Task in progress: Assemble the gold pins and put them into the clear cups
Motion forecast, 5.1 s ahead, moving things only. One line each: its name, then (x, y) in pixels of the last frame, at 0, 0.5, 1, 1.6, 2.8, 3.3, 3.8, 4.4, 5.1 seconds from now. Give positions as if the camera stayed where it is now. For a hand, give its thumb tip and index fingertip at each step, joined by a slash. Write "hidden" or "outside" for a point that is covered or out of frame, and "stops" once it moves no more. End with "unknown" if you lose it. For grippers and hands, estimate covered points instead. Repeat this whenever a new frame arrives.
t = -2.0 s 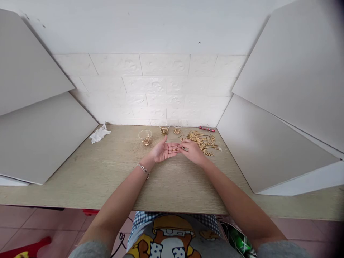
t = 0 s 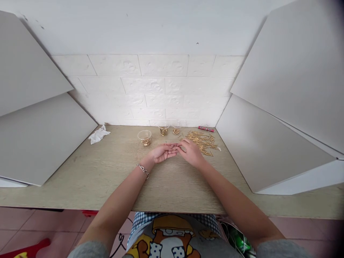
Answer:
small gold pin: (176, 147) hidden hidden (181, 141) hidden hidden (175, 142) stops
left hand: (174, 147)/(178, 145) (173, 147)/(176, 144) (176, 134)/(183, 138) (181, 143)/(184, 144) (171, 134)/(175, 139) (168, 135)/(171, 140) (176, 136)/(175, 140) (171, 137)/(171, 140) (173, 141)/(173, 140)
right hand: (177, 148)/(175, 148) (175, 151)/(173, 152) (187, 139)/(184, 139) (183, 140)/(181, 137) (172, 135)/(172, 139) (174, 136)/(176, 141) (175, 134)/(175, 137) (176, 139)/(176, 142) (176, 143)/(176, 143)

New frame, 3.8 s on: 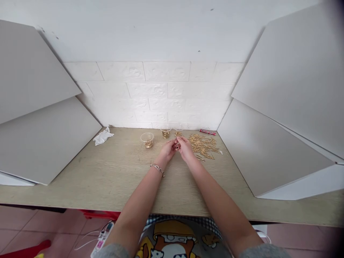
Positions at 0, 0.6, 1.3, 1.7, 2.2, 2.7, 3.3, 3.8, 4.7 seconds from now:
left hand: (178, 138)/(177, 143) (173, 139)/(173, 142) (175, 144)/(175, 142) (177, 146)/(178, 145) (176, 147)/(176, 148) (175, 145)/(175, 147) (175, 147)/(176, 147) (175, 147)/(176, 149) (176, 148)/(176, 152)
right hand: (177, 137)/(177, 140) (178, 142)/(177, 144) (178, 145)/(177, 145) (178, 145)/(176, 145) (178, 145)/(177, 148) (173, 150)/(175, 150) (175, 150)/(174, 146) (175, 149)/(174, 146) (175, 148)/(173, 149)

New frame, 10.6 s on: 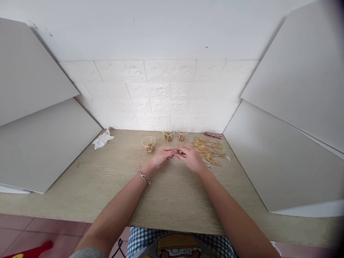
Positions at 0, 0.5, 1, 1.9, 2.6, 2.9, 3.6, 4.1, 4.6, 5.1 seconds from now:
left hand: (179, 152)/(179, 155) (176, 149)/(173, 156) (176, 150)/(174, 157) (176, 153)/(174, 159) (178, 152)/(177, 156) (178, 151)/(178, 156) unknown
right hand: (176, 154)/(173, 149) (176, 153)/(173, 148) (176, 153)/(173, 148) (175, 154)/(172, 148) (176, 153)/(173, 147) (176, 153)/(173, 147) (176, 155)/(173, 147) (178, 152)/(177, 153) (180, 150)/(179, 153) (180, 150)/(179, 152)

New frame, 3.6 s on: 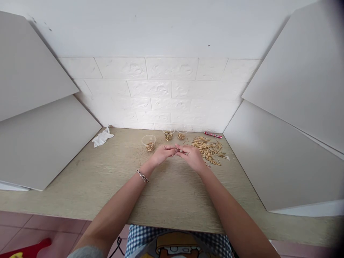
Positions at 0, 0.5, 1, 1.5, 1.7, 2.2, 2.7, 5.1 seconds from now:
right hand: (176, 154)/(173, 146) (178, 151)/(177, 152) (180, 149)/(180, 152) (181, 149)/(180, 151) (180, 149)/(179, 151) (180, 149)/(179, 151) (182, 147)/(183, 151) (180, 153)/(181, 157)

